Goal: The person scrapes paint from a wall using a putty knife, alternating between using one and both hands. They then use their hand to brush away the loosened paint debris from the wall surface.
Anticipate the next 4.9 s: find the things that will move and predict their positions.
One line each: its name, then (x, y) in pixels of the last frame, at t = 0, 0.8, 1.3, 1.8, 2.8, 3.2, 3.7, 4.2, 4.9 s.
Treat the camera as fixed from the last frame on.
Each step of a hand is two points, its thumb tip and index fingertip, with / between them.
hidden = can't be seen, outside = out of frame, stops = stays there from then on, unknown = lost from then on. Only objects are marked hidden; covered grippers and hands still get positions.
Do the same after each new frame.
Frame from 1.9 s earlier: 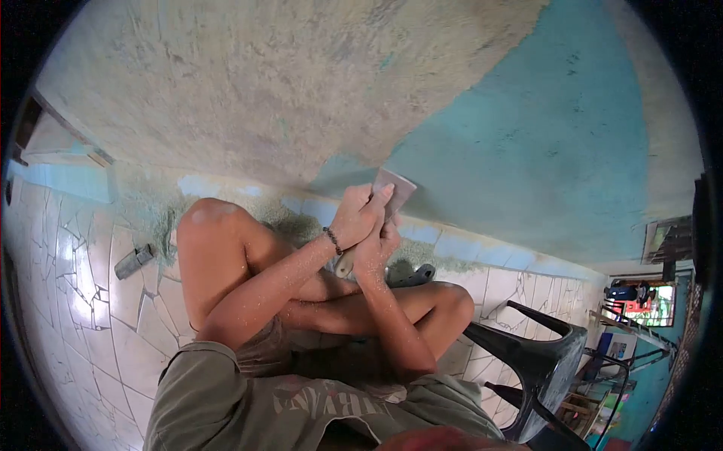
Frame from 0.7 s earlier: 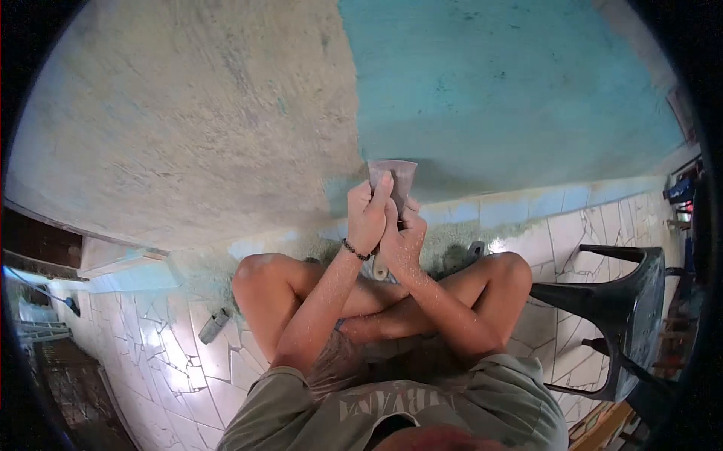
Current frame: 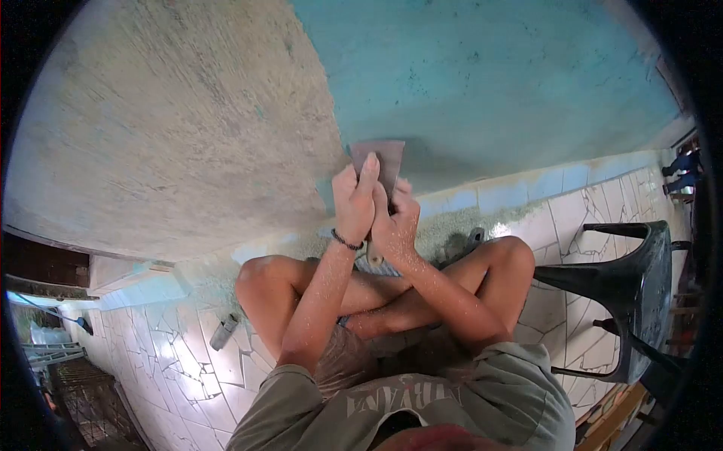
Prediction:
metal putty knife with wooden handle: (384, 180) (384, 189) (390, 186) (387, 184) (394, 189) (380, 194) (366, 194) (387, 176) (381, 187)
left hand: (373, 159)/(389, 168) (370, 170)/(387, 179) (373, 163)/(392, 178) (372, 165)/(391, 176) (384, 173)/(394, 183) (367, 162)/(381, 173) (345, 154)/(360, 160) (369, 170)/(371, 181) (374, 167)/(386, 176)
right hand: (373, 192)/(372, 192) (375, 194)/(373, 198) (383, 192)/(376, 202) (377, 193)/(372, 200) (387, 198)/(385, 218) (370, 213)/(374, 226) (362, 234)/(372, 222) (386, 217)/(406, 183) (377, 227)/(395, 189)

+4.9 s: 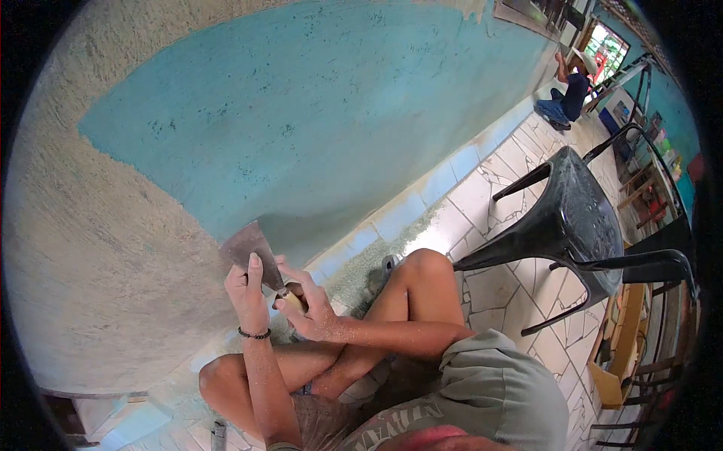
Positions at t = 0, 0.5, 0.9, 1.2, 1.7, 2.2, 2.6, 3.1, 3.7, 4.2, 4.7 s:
metal putty knife with wooden handle: (268, 268) (265, 268) (270, 266) (270, 265) (272, 267) (276, 263) (274, 260) (269, 260) (267, 253) stops
left hand: (253, 255)/(268, 257) (247, 253)/(250, 284) (252, 254)/(271, 257) (255, 253)/(279, 253) (255, 253)/(278, 254) (256, 255)/(276, 251) (253, 255)/(275, 247) (250, 252)/(273, 246) (251, 249)/(270, 246) (236, 239)/(263, 234) (239, 238)/(267, 238)
right hand: (281, 302)/(281, 264) (282, 302)/(280, 262) (283, 304)/(286, 263) (284, 300)/(286, 262) (283, 304)/(287, 264) (285, 300)/(292, 260) (285, 298)/(290, 258) (281, 298)/(285, 259) (272, 294)/(279, 251) stops

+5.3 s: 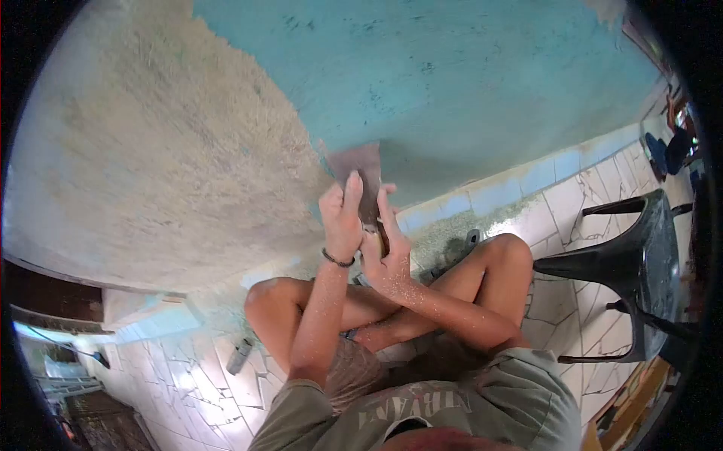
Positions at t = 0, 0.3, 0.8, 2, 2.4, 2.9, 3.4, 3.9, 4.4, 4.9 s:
metal putty knife with wooden handle: (367, 197) (369, 230) (352, 222) (395, 182) (373, 198) (363, 215) (360, 209) (367, 214) (370, 213) (366, 205)
left hand: (356, 173)/(380, 181) (359, 209)/(379, 215) (316, 201)/(333, 212) (339, 203)/(345, 212) (338, 199)/(354, 201) (347, 204)/(371, 204) (345, 198)/(370, 203) (352, 198)/(374, 206) (355, 198)/(378, 207) (352, 190)/(375, 199)
right hand: (369, 232)/(385, 190) (367, 263)/(384, 231) (361, 260)/(376, 217) (394, 220)/(415, 181) (377, 242)/(387, 203) (366, 252)/(378, 210) (362, 247)/(375, 206) (366, 250)/(380, 211) (369, 250)/(384, 212) (368, 245)/(385, 204)

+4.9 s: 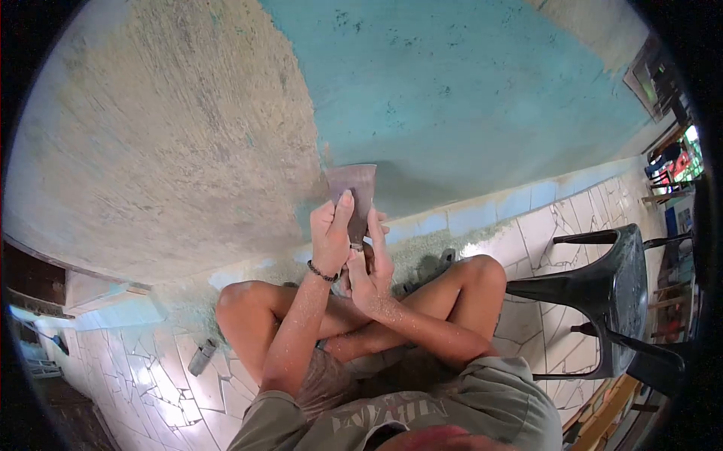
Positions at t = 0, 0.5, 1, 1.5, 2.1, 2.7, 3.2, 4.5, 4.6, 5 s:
metal putty knife with wooden handle: (358, 214) (358, 211) (357, 206) (359, 216) (357, 210) (360, 215) (362, 202) (359, 214) (359, 206) (364, 201)
left hand: (348, 198)/(368, 210) (344, 191)/(368, 207) (345, 188)/(368, 203) (346, 197)/(367, 212) (345, 190)/(366, 206) (348, 195)/(370, 212) (348, 185)/(369, 199) (347, 192)/(370, 209) (345, 183)/(368, 201) (351, 179)/(374, 200)
right hand: (355, 255)/(376, 216) (352, 250)/(373, 211) (354, 245)/(372, 206) (354, 252)/(369, 215) (354, 249)/(372, 210) (356, 253)/(373, 216) (358, 238)/(378, 197) (353, 249)/(373, 211) (354, 246)/(373, 206) (358, 244)/(378, 205)

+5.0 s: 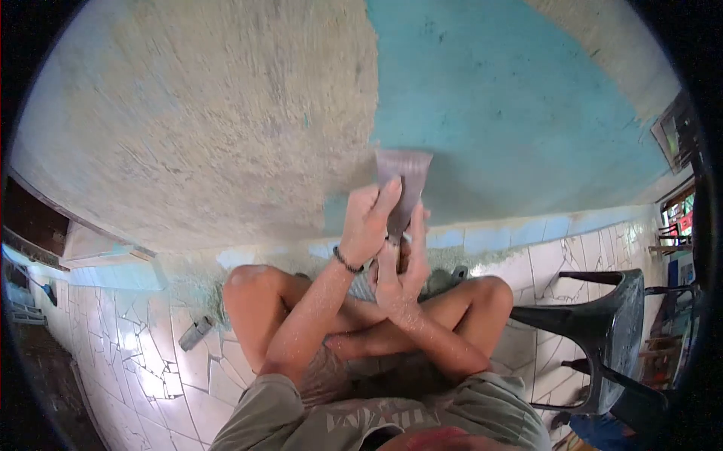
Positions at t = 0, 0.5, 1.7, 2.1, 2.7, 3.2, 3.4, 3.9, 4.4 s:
metal putty knife with wooden handle: (402, 204) (400, 212) (388, 219) (391, 211) (394, 207) (380, 227) (380, 226) (383, 226) (384, 221)
left hand: (394, 181)/(410, 205) (395, 188)/(411, 207) (361, 203)/(367, 217) (361, 203)/(368, 218) (359, 205)/(367, 215) (355, 204)/(362, 209) (355, 203)/(363, 212) (353, 203)/(362, 213) (349, 201)/(363, 211)
right hand: (390, 245)/(413, 211) (389, 250)/(412, 214) (381, 252)/(404, 217) (384, 247)/(408, 210) (386, 247)/(410, 210) (372, 255)/(399, 221) (374, 256)/(397, 226) (375, 257)/(399, 224) (379, 250)/(401, 218)

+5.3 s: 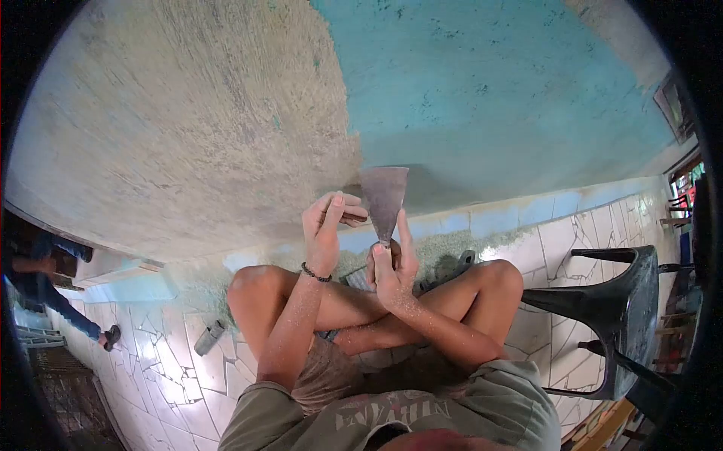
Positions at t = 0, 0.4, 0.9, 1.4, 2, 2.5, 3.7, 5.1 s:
metal putty knife with wooden handle: (384, 215) (384, 206) (380, 214) (384, 194) (374, 187) (387, 194) (391, 189) (388, 185)
left hand: (337, 195)/(355, 202) (322, 196)/(341, 204) (331, 195)/(339, 211) (332, 208)/(341, 223) (309, 202)/(319, 217) (312, 211)/(313, 219) (338, 216)/(332, 223) (331, 211)/(333, 200)
right hand: (379, 244)/(400, 210) (380, 240)/(402, 204) (377, 242)/(398, 207) (376, 232)/(406, 189) (367, 230)/(396, 180) (376, 232)/(409, 193) (381, 229)/(413, 188) (374, 228)/(411, 184)

